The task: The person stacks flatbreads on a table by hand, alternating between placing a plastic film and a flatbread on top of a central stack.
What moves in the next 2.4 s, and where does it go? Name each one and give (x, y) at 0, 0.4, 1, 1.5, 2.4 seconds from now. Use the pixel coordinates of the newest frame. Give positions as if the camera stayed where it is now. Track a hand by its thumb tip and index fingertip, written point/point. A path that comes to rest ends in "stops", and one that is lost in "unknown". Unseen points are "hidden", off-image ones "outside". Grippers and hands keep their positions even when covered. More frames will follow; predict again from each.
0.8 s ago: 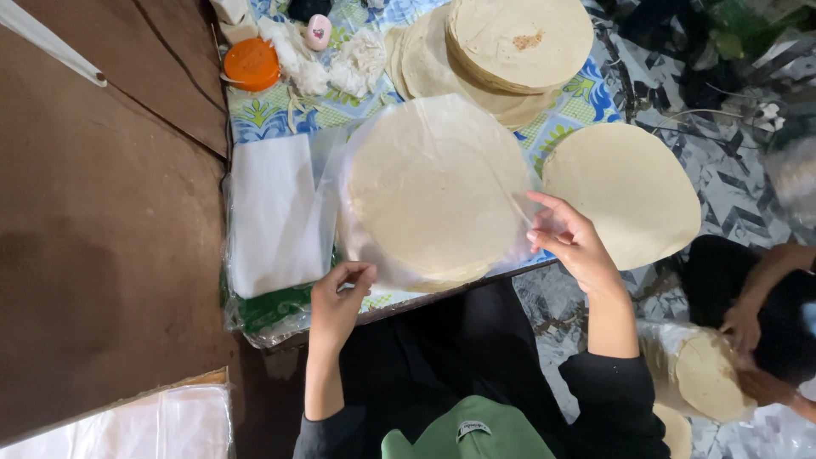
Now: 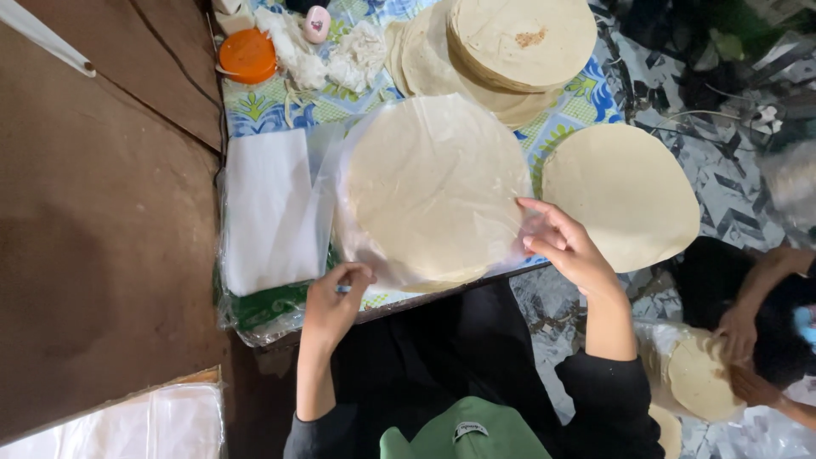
left hand: (362, 270)/(365, 269) (339, 160)/(335, 185) (410, 158)/(377, 122) (350, 190)/(309, 165) (283, 228)/(272, 212)
right hand: (525, 241)/(520, 202) (513, 148)/(516, 129) (475, 144)/(480, 111) (528, 161)/(549, 139) (546, 188)/(566, 164)

